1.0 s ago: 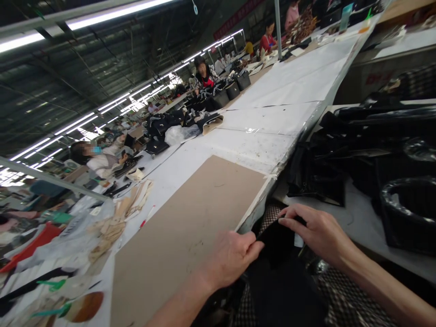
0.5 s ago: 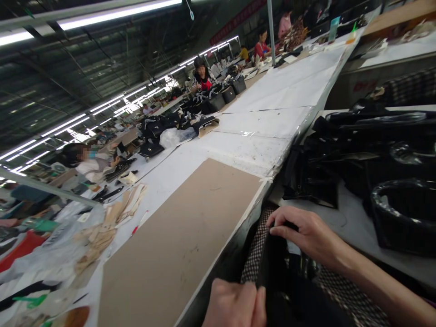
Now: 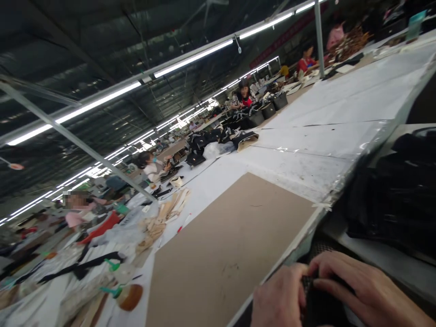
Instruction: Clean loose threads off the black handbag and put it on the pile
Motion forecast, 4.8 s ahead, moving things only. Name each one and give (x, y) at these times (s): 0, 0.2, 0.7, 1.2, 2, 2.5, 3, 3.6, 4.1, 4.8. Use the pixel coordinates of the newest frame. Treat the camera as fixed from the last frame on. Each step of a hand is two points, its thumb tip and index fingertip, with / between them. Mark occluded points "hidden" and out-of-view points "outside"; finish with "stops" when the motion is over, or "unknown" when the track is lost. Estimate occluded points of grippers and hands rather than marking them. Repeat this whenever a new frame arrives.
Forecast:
black handbag: (319, 304) (333, 313) outside (337, 321) (321, 284) (324, 279) outside outside outside outside
right hand: (318, 276)/(323, 288) (324, 278)/(332, 291) (347, 293)/(357, 303) (342, 272)/(346, 285) unknown

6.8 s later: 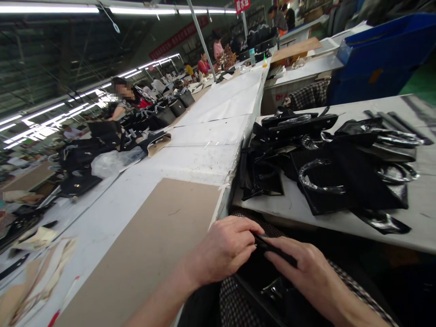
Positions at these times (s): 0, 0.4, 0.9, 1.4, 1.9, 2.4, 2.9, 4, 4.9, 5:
black handbag: (269, 286) (270, 288) (270, 285) (270, 288) (258, 289) (255, 281) (256, 279) (249, 290) (247, 285) (247, 285)
left hand: (256, 245)/(255, 255) (260, 252)/(265, 257) (254, 241)/(254, 248) (255, 243)/(252, 250) (245, 253)/(244, 257) (233, 243)/(233, 249) (237, 235)/(238, 242) (230, 263)/(220, 242) (223, 246)/(228, 247) (224, 245)/(228, 249)
right hand: (271, 252)/(260, 244) (273, 253)/(263, 242) (270, 250)/(260, 240) (271, 254)/(265, 256) (257, 249)/(256, 263) (253, 246)/(248, 254) (256, 243)/(253, 257) (243, 249)/(231, 240) (245, 246)/(233, 238) (246, 246)/(234, 238)

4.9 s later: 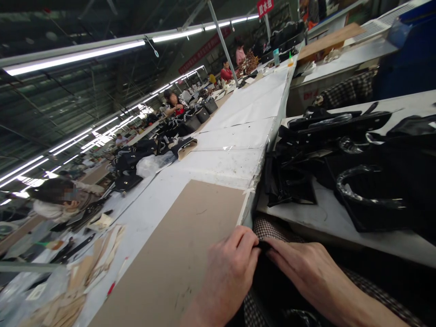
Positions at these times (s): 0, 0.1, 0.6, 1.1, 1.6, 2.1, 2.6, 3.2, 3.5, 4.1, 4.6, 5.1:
black handbag: (279, 292) (280, 292) (278, 292) (279, 294) (284, 303) (274, 307) (270, 310) (274, 313) (279, 314) (279, 317) (276, 310) (278, 313)
left hand: (253, 248)/(258, 250) (254, 248)/(258, 252) (257, 247)/(259, 253) (255, 246)/(256, 255) (266, 268)/(255, 243) (241, 268)/(245, 263) (243, 272)/(251, 267) (240, 269)/(246, 269) (243, 265)/(252, 264) (240, 268)/(246, 272) (241, 264)/(246, 262) (239, 260)/(248, 261)
right hand: (276, 252)/(262, 242) (276, 253)/(263, 242) (276, 253)/(263, 246) (276, 255)/(274, 265) (265, 250)/(255, 247) (257, 250)/(240, 247) (255, 260)/(246, 264) (256, 256)/(243, 255) (261, 255)/(246, 255) (258, 260)/(244, 257) (256, 252)/(247, 251) (256, 257)/(245, 253)

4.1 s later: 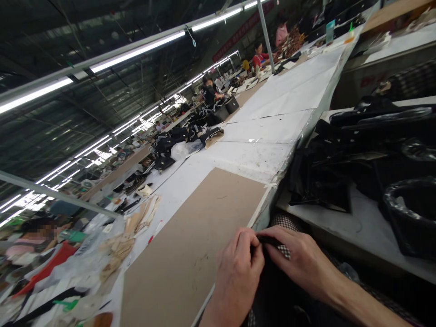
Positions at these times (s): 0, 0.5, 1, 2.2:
left hand: (252, 247)/(257, 250) (254, 243)/(258, 242) (252, 239)/(261, 242) (256, 242)/(254, 241)
right hand: (270, 244)/(257, 239) (269, 237)/(261, 235) (268, 241)/(258, 236) (270, 244)/(261, 246)

